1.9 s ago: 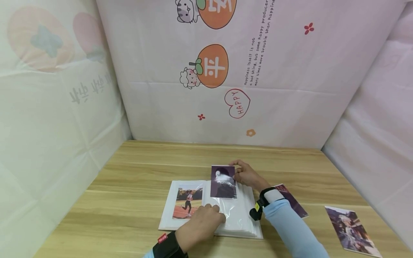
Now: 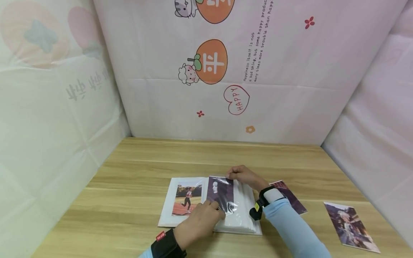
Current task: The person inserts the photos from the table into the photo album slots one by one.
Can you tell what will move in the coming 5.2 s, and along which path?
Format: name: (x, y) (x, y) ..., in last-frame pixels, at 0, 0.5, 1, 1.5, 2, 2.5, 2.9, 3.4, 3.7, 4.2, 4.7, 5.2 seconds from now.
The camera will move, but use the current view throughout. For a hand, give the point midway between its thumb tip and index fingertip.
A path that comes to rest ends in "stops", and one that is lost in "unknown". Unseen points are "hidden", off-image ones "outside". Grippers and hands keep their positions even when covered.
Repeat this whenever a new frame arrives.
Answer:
dark purple portrait photo: (221, 194) (220, 196) (221, 196) (220, 196) (220, 196) (220, 196) (220, 196) (220, 196) (220, 195) (220, 191) (219, 191) (209, 182)
left hand: (222, 225) (222, 225) (222, 225) (221, 223) (223, 223) (224, 223) (225, 223) (223, 219) (222, 217) (226, 214) (227, 210) (209, 203)
right hand: (232, 176) (232, 178) (232, 179) (234, 177) (241, 182) (245, 199) (246, 203) stops

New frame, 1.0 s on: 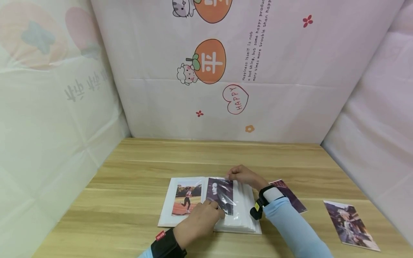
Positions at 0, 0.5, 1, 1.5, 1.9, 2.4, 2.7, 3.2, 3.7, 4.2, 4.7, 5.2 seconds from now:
dark purple portrait photo: (220, 196) (220, 195) (220, 195) (220, 195) (220, 195) (220, 195) (220, 194) (219, 191) (219, 190) (208, 182) hidden hidden
left hand: (221, 224) (221, 223) (222, 222) (223, 222) (224, 222) (223, 219) (222, 216) (226, 213) (226, 210) (208, 203) (189, 200) (183, 197)
right hand: (232, 178) (233, 177) (240, 181) (245, 198) (245, 202) stops

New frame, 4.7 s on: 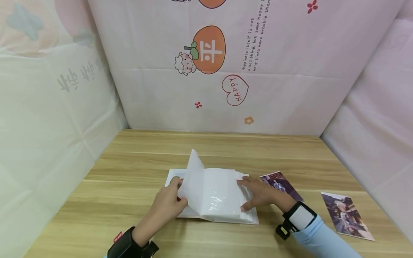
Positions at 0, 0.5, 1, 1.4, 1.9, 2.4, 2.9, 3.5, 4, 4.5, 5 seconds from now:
left hand: (187, 192) (181, 189) (175, 195) (175, 203) (175, 206) (175, 207) (175, 208) (175, 208) (175, 208) (178, 209) (181, 205)

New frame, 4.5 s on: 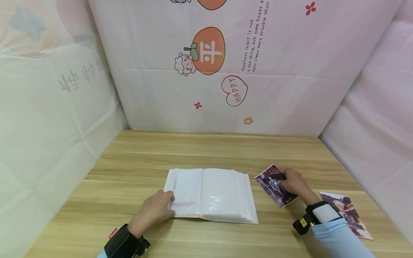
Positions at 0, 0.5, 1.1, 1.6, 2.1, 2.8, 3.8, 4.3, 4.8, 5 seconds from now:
photo of a person in blue on a dark street: (277, 186) (277, 185) (276, 184) (270, 174) (252, 165) (231, 151) (205, 148) (200, 151) stops
right hand: (285, 180) (286, 178) (285, 176) (278, 167) (264, 161) (243, 150) (216, 146) (212, 150) (210, 151) (209, 151)

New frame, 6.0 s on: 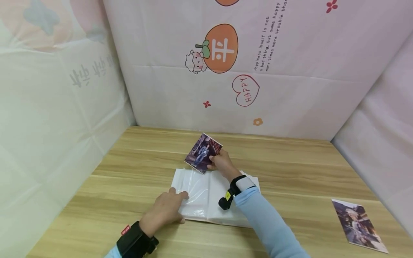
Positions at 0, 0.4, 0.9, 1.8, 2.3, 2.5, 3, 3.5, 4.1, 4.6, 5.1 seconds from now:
photo of a person in blue on a dark street: (203, 153) (204, 155) (203, 157) (201, 158) (197, 165) (196, 166) (195, 172) (195, 172) (194, 175) (192, 181) (192, 187)
right hand: (215, 155) (220, 151) (218, 151) (217, 152) (212, 157) (211, 158) (209, 161) (210, 162) (208, 163) (206, 167) (206, 172)

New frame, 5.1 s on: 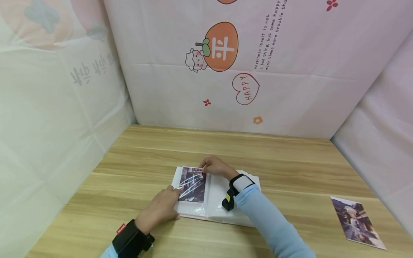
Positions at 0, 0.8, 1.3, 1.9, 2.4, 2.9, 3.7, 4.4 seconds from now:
right hand: (206, 170) (205, 173) (205, 172) (208, 169) (218, 169) (231, 176) (246, 190) (247, 191)

